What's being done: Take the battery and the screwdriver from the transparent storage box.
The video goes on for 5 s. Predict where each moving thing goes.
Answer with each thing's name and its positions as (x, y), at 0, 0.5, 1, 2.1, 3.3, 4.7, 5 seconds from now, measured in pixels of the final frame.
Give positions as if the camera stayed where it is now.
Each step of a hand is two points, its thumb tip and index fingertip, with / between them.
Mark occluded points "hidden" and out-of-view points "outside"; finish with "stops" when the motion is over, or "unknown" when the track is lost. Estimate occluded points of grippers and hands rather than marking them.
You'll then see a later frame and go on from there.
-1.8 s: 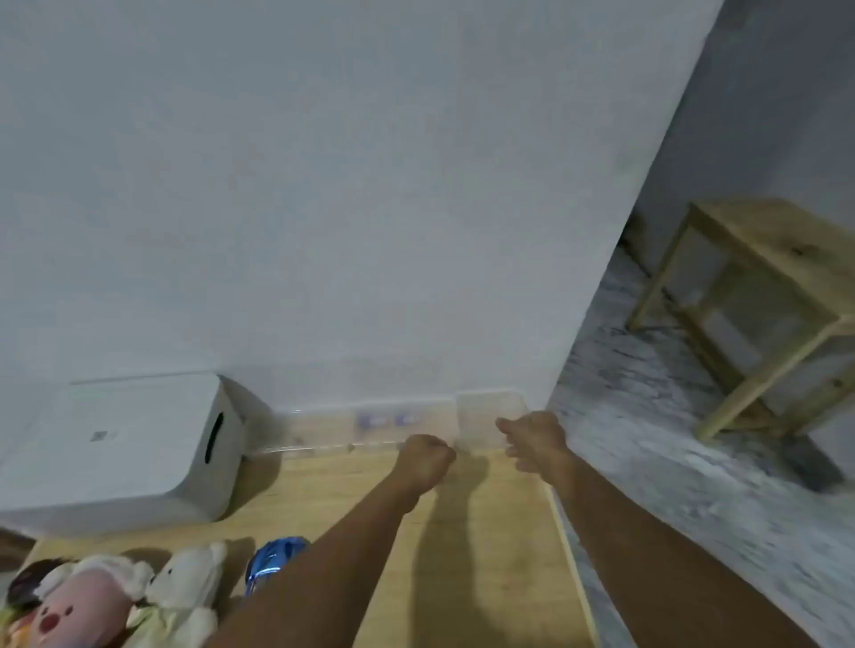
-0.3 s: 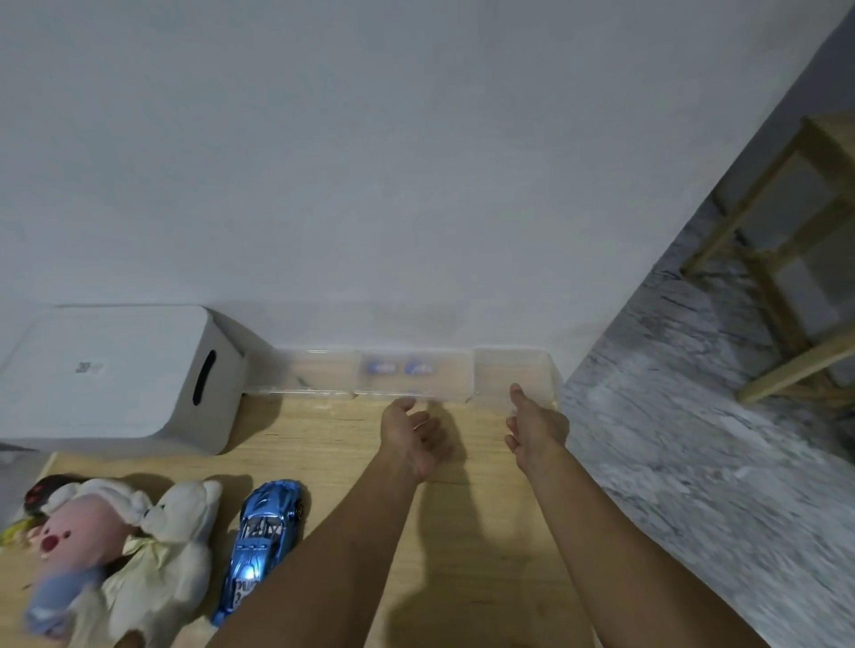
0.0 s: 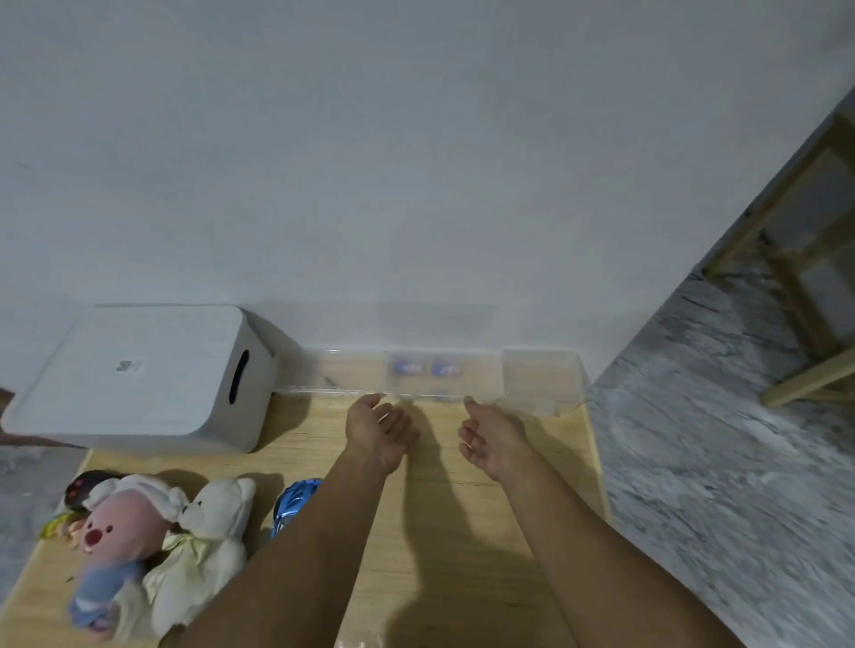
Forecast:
long transparent storage box: (331, 371) (331, 371) (331, 371) (325, 371) (309, 371) stops
small black screwdriver: (330, 382) (330, 382) (330, 382) (330, 382) (329, 389) (396, 427) (398, 436)
left hand: (385, 399)/(398, 405) (407, 387)/(413, 396) (394, 367)/(408, 387) (300, 384)/(305, 387) (312, 426)/(286, 381) (304, 415)/(303, 410) (337, 420)/(335, 403)
right hand: (462, 399)/(463, 410) (469, 388)/(460, 398) (469, 380)/(463, 391) (348, 385)/(350, 398) (320, 364)/(325, 370) (392, 425)/(389, 427) (401, 431)/(407, 424)

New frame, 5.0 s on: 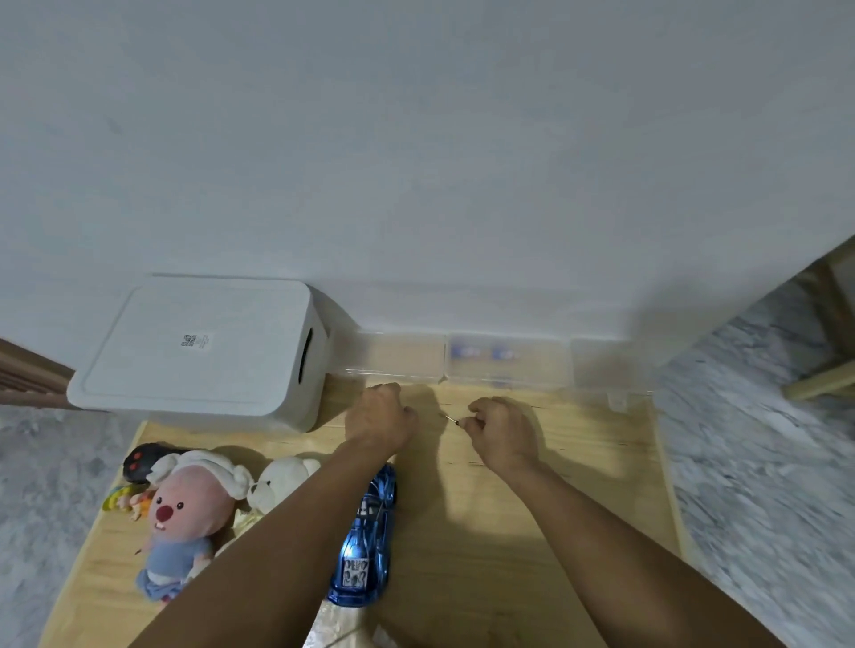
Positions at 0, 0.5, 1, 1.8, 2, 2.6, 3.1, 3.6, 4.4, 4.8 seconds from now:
pair of blue AA batteries: (504, 353) (504, 353) (504, 353) (500, 364) (500, 366) (499, 379) (495, 377) (492, 419) (493, 433) (493, 433)
left hand: (403, 405)/(397, 387) (466, 378)/(477, 375) (465, 399)/(472, 394) (446, 364)/(452, 329) (452, 363)/(450, 321) (457, 365)/(450, 323) (460, 367)/(450, 324) (460, 368)/(449, 332) stops
right hand: (465, 418)/(469, 410) (524, 383)/(516, 376) (544, 373)/(523, 349) (503, 377)/(503, 362) (500, 379)/(502, 360) (518, 377)/(507, 378) (509, 376)/(501, 382) (498, 419)/(492, 407) (490, 368)/(471, 354) (478, 362)/(477, 362)

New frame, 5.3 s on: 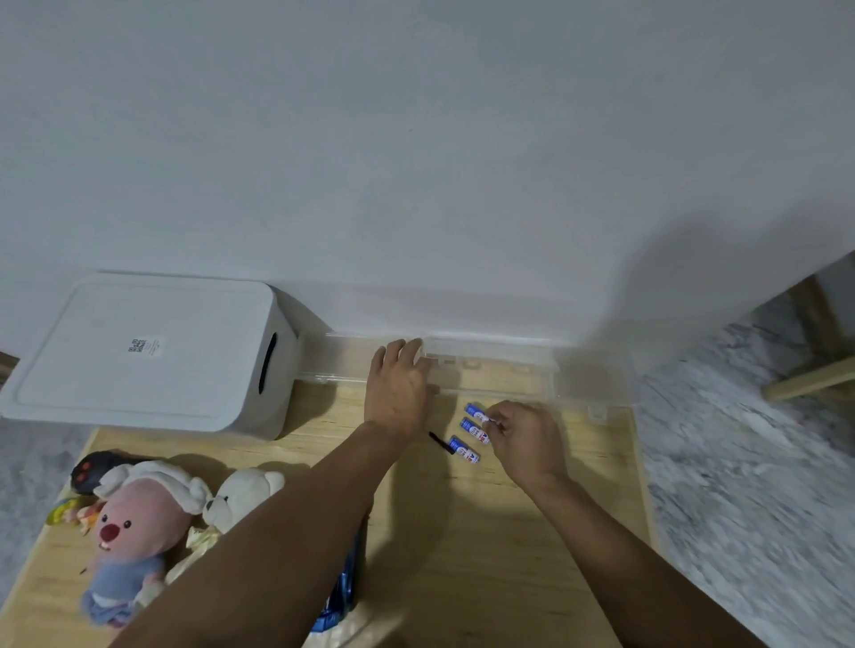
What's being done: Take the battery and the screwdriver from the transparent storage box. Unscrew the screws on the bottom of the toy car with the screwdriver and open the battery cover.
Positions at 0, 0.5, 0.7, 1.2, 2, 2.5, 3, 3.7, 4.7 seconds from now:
long transparent storage box: (490, 373) (511, 406) stops
small black screwdriver: (440, 441) (440, 441) (440, 441) (440, 441) (440, 441) (428, 427) (423, 427) (421, 400) (402, 381)
shiny blue toy car: (347, 575) (347, 575) (347, 575) (347, 575) (347, 575) (345, 571) (342, 577) (360, 574) (334, 555)
black battery cover: hidden hidden hidden hidden hidden hidden hidden (377, 481) (375, 454)
left hand: (433, 379)/(426, 357) (415, 417)/(431, 381) (423, 409)/(440, 369) (415, 417)/(437, 367) (409, 447)/(414, 387) (359, 520)/(313, 481) (360, 524)/(317, 492) (377, 459)/(371, 448) (366, 426)/(336, 374)
right hand: (490, 425)/(484, 419) (513, 425)/(510, 407) (518, 433)/(510, 400) (517, 452)/(507, 410) (513, 467)/(494, 428) (439, 436)/(436, 427) (436, 436)/(427, 425) (429, 404)/(439, 387) (406, 378)/(415, 371)

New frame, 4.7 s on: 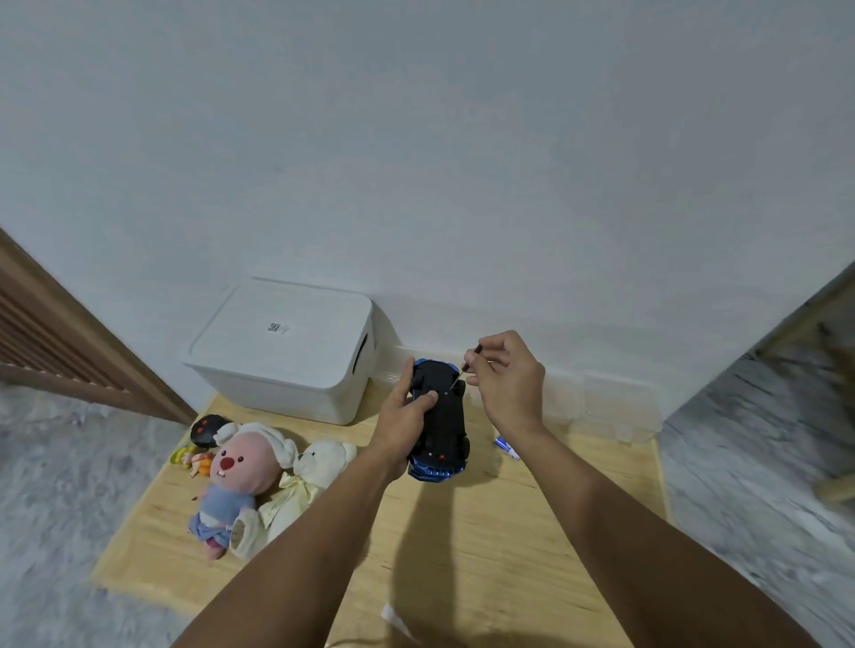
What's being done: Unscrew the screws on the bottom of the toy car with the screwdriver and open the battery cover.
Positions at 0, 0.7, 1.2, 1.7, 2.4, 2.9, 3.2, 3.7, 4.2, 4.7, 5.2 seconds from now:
left hand: (437, 394)/(416, 358) (446, 389)/(426, 353) (452, 386)/(433, 350) (452, 387)/(432, 355) stops

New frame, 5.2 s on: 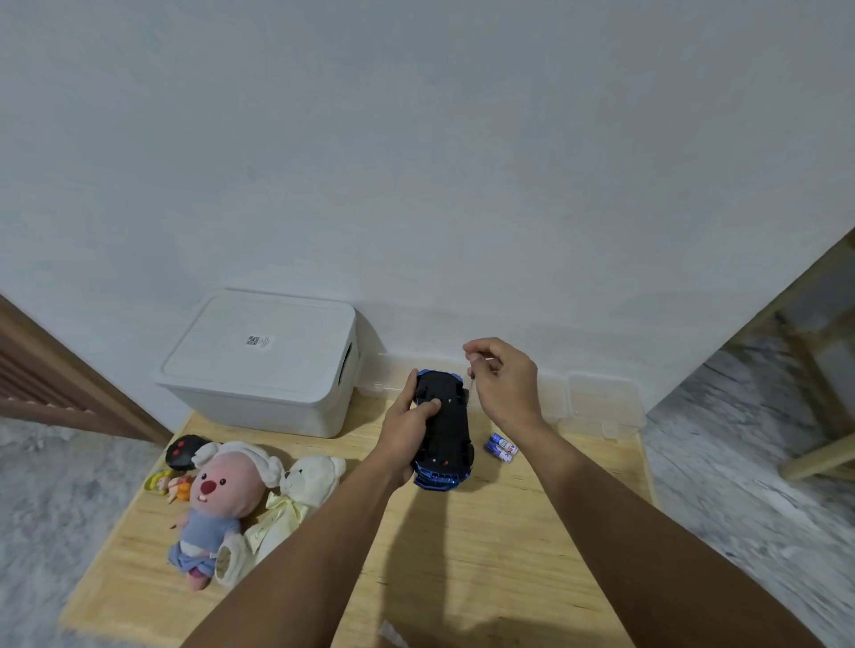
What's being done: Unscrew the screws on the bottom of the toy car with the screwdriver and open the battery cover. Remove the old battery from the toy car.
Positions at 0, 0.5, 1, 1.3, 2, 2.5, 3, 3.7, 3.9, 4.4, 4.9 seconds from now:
small black screwdriver: (472, 371) hidden hidden hidden (498, 513) (495, 497) stops
shiny blue toy car: (442, 430) (442, 432) (440, 439) (422, 454) (420, 470) (426, 465) (434, 458) (438, 463) (436, 459) (441, 458) (458, 455)
black battery cover: (445, 429) (445, 432) (445, 441) (426, 454) (426, 463) (433, 456) (440, 447) (453, 451) (483, 440) (540, 491) (539, 493)
blue AA battery: hidden hidden hidden hidden hidden hidden hidden hidden (436, 442) (441, 440) (459, 440)
blue AA battery: hidden hidden hidden hidden hidden hidden hidden hidden (437, 450) (441, 450) (459, 450)
blue AA battery: hidden hidden hidden hidden hidden hidden hidden hidden (437, 459) (442, 459) (459, 460)
left hand: (441, 403)/(423, 368) (438, 409)/(423, 370) (439, 416)/(425, 377) (417, 432)/(402, 397) (412, 445)/(398, 417) (418, 443)/(423, 445) (422, 429)/(446, 443) (426, 434)/(440, 428) (423, 428)/(439, 437) (436, 433)/(447, 442) (450, 438)/(457, 438)
right hand: (475, 355)/(462, 349) (452, 397)/(450, 397) (463, 404)/(461, 404) (477, 441)/(478, 444) (498, 479)/(483, 477) (490, 481)/(496, 469) (462, 437)/(452, 430) (457, 448)/(457, 434) (489, 441)/(497, 430) (543, 488)/(551, 485) (499, 446)/(497, 444)

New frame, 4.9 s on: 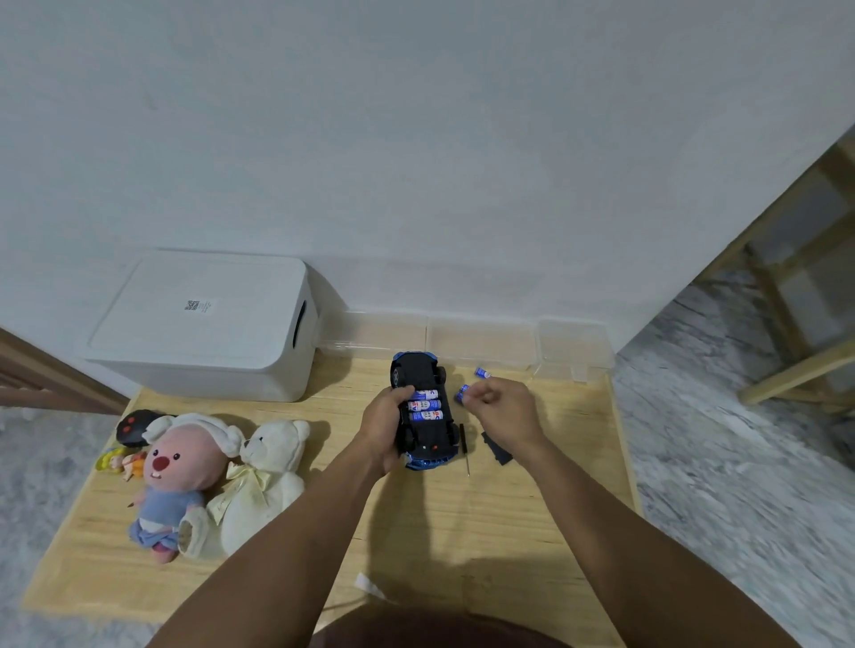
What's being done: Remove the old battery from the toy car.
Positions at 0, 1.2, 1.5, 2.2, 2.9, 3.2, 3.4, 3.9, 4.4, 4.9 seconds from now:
shiny blue toy car: (425, 410) (429, 401) (429, 399) (429, 402) (430, 402) (426, 400) (422, 396) (420, 389) (426, 385) (431, 385)
blue AA battery: (425, 395) (456, 371) hidden hidden hidden hidden (475, 384) (479, 373) stops
blue AA battery: (425, 405) (433, 395) hidden hidden (434, 392) (446, 378) (483, 403) (481, 410) (478, 417) (474, 405)
blue AA battery: (426, 415) (433, 404) (436, 400) hidden hidden (433, 404) (428, 400) (432, 396) (439, 393) (444, 390)
left hand: (415, 394)/(423, 393) (419, 383)/(429, 376) (430, 390)/(438, 373) (447, 424)/(444, 364) (437, 413)/(444, 368) (419, 400)/(439, 370) (413, 383)/(431, 367) (424, 384)/(415, 356) (432, 384)/(423, 353) (436, 382)/(428, 354)
right hand: (466, 399)/(464, 397) (467, 364)/(473, 362) (441, 384)/(433, 384) (445, 398)/(449, 394) (444, 400)/(431, 400) (449, 369)/(442, 368) (465, 374)/(455, 385) (458, 407)/(445, 401) (462, 403)/(446, 398) (452, 387)/(460, 389)

